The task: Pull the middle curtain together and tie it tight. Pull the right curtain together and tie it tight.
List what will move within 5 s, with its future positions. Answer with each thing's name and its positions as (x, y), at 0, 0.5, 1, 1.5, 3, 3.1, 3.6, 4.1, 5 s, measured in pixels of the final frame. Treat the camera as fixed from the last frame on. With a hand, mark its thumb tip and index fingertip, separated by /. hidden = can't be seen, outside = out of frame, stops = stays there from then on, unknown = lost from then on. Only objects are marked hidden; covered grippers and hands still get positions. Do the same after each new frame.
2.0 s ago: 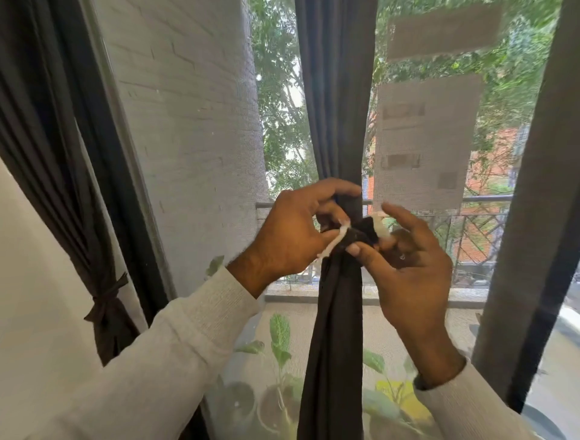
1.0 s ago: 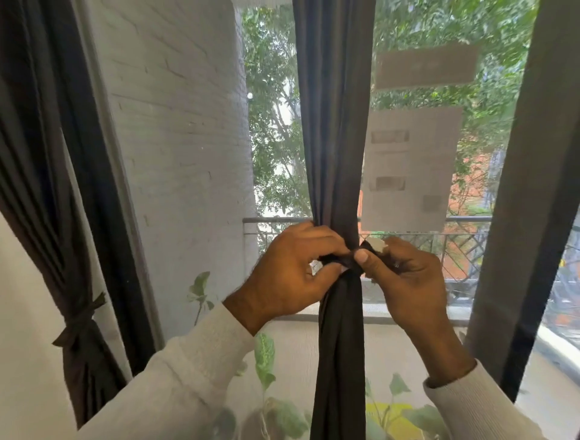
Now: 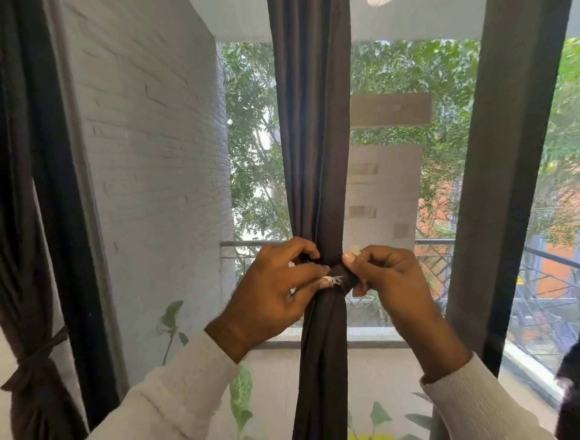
dark brown curtain: (319, 222) (309, 243) (311, 236) (302, 243) (309, 250) (312, 253) outside stops
brown fabric tieback: (337, 276) (323, 286) (329, 279) (320, 285) (315, 294) (325, 293) (370, 269) (416, 245) hidden
dark brown curtain: hidden hidden hidden hidden (496, 313) (496, 313) (496, 313) (496, 313) outside
left hand: (322, 278)/(325, 266) (311, 302)/(311, 291) (313, 288)/(319, 280) (307, 292)/(310, 286) (305, 333)/(305, 321) (310, 318)/(305, 301) (412, 218)/(397, 214) outside (391, 29)/(395, 28)
right hand: (349, 254)/(349, 273) (334, 268)/(333, 268) (335, 265)/(332, 264) (321, 272)/(323, 270) (318, 237)/(325, 227) (330, 221)/(338, 220) (466, 229)/(483, 242) outside outside

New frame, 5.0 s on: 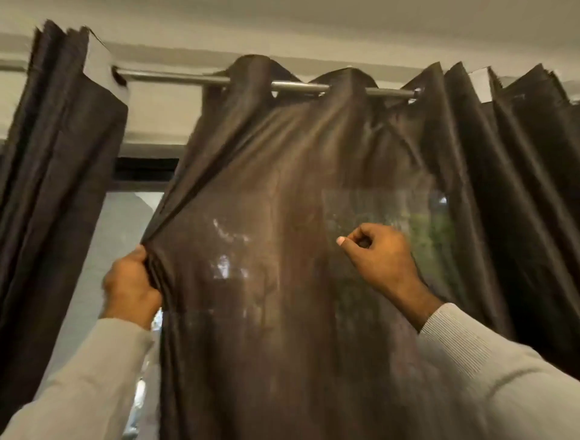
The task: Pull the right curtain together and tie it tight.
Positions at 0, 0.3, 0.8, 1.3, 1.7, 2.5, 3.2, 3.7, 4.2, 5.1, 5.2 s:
dark brown curtain: (335, 254) (332, 250) (341, 236) (314, 241) (343, 239) (291, 231) (272, 232) (276, 232) (260, 268) (258, 369) (257, 389)
left hand: (147, 249)/(164, 244) (211, 250)/(203, 243) (237, 203)/(233, 208) (259, 229)/(262, 207) (282, 222)/(259, 232) (253, 196)/(254, 208) (257, 191)/(239, 169) (261, 192)/(267, 194) (303, 235)/(271, 213) (250, 394)/(247, 388) (254, 417)/(246, 409)
right hand: (339, 237)/(351, 250) (325, 213)/(335, 222) (315, 177)/(334, 179) (253, 163)/(250, 161) (313, 142)/(321, 151) (255, 150)/(250, 153) (293, 133)/(311, 116) (268, 143)/(263, 144) (269, 133)/(254, 164) (250, 341)/(255, 301) (252, 356)/(256, 323)

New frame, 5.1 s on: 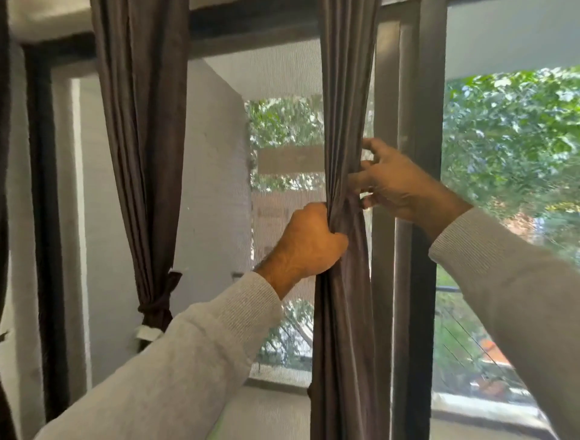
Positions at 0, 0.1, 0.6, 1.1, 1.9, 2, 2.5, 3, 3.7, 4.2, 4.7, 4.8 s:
dark brown curtain: (346, 218) (343, 235) (361, 276) (374, 310) (353, 307) (349, 302) (357, 308) (353, 315) (353, 313) (356, 311) (374, 320) (373, 318)
brown fabric tieback: hidden hidden hidden hidden hidden hidden hidden hidden (376, 415) (388, 420) outside outside
left hand: (338, 234)/(335, 230) (341, 252)/(334, 246) (352, 323)/(345, 304) (352, 385)/(350, 391) (354, 398)/(359, 382) (352, 390)/(351, 374) (357, 380)/(346, 378) (351, 408)/(360, 393) (356, 397)/(354, 370) (360, 394)/(349, 378) (355, 398)/(360, 415) (362, 414)/(362, 395)
right hand: (338, 186)/(344, 150) (341, 201)/(344, 174) (351, 265)/(350, 244) (401, 393)/(400, 392) (376, 402)/(372, 364) (377, 402)/(372, 383) (370, 438)/(366, 437) outside (371, 434)/(368, 435) (394, 433)/(398, 428) outside/(386, 417) outside/(379, 417)

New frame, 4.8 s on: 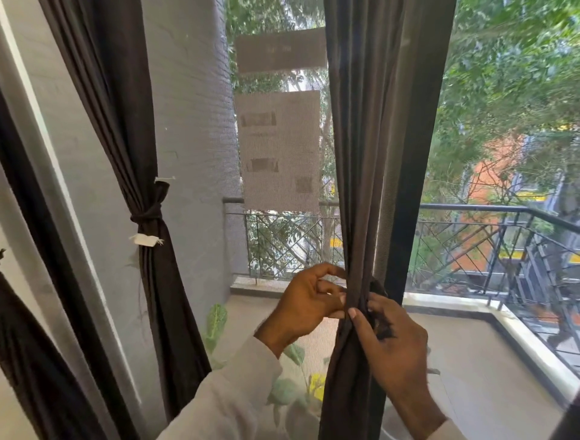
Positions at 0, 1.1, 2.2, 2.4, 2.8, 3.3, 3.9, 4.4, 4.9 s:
dark brown curtain: (361, 218) (358, 220) (360, 221) (345, 214) (326, 207) (344, 208) (353, 210) (359, 219) (368, 219)
brown fabric tieback: (379, 313) (348, 312) (372, 345) (367, 301) (352, 273) (369, 277) (374, 276) (374, 288) (368, 285)
left hand: (346, 296)/(347, 281) (326, 315)/(351, 306) (374, 316)/(373, 322) (373, 298)/(370, 295) (366, 276)/(347, 269) (351, 269)/(376, 259) (372, 301)/(378, 242) (368, 295)/(376, 273) (371, 311)/(372, 296)
right hand: (352, 314)/(361, 297) (378, 326)/(364, 313) (367, 350)/(368, 342) (362, 357)/(360, 343) (369, 344)/(361, 338) (386, 300)/(387, 298) (397, 279)/(394, 281) (393, 283)/(392, 280) (385, 269)/(380, 276)

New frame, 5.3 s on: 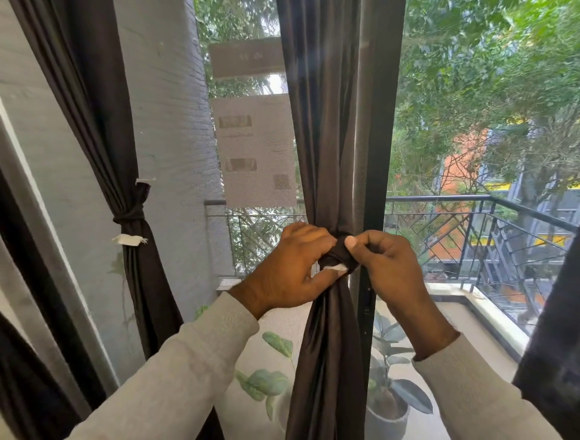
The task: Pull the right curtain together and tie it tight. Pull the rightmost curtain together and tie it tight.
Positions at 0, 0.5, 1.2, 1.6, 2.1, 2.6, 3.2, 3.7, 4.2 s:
dark brown curtain: (332, 204) (323, 214) (312, 227) (304, 228) outside stops
brown fabric tieback: (338, 257) (337, 273) (320, 294) (311, 294) (322, 253) (322, 253) (322, 253) hidden hidden
dark brown curtain: (555, 336) (555, 336) (555, 336) (555, 336) (555, 336) (555, 336) (555, 336) outside outside
left hand: (339, 264)/(334, 254) (324, 284)/(324, 282) (305, 311)/(307, 310) (292, 316)/(296, 319) (301, 284)/(300, 270) (456, 293)/(452, 273) outside outside outside
right hand: (349, 237)/(343, 249) (341, 246)/(341, 261) (331, 245)/(332, 259) (329, 239)/(329, 252) (344, 265)/(352, 256) (520, 300)/(533, 286) outside outside outside

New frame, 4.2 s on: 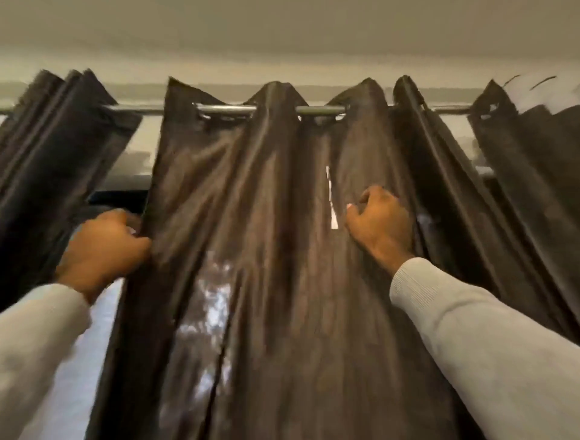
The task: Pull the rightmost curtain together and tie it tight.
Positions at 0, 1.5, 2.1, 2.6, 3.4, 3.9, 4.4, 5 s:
dark brown curtain: (290, 254) (315, 268) (308, 263) (290, 268) (299, 252) (254, 255) (264, 261) (237, 296)
left hand: (153, 246)/(137, 243) (190, 248)/(212, 240) (211, 241)/(196, 218) (202, 248)/(208, 224) (218, 246)/(211, 233) (224, 265)/(244, 249) (219, 257)/(206, 238) (235, 276)/(241, 235)
right hand: (352, 203)/(363, 203) (213, 171)/(229, 186) (294, 182)/(300, 176) (218, 166)/(219, 175) (326, 177)/(344, 169) (225, 175)/(239, 187) (256, 173)/(289, 171) (239, 204)/(240, 216)

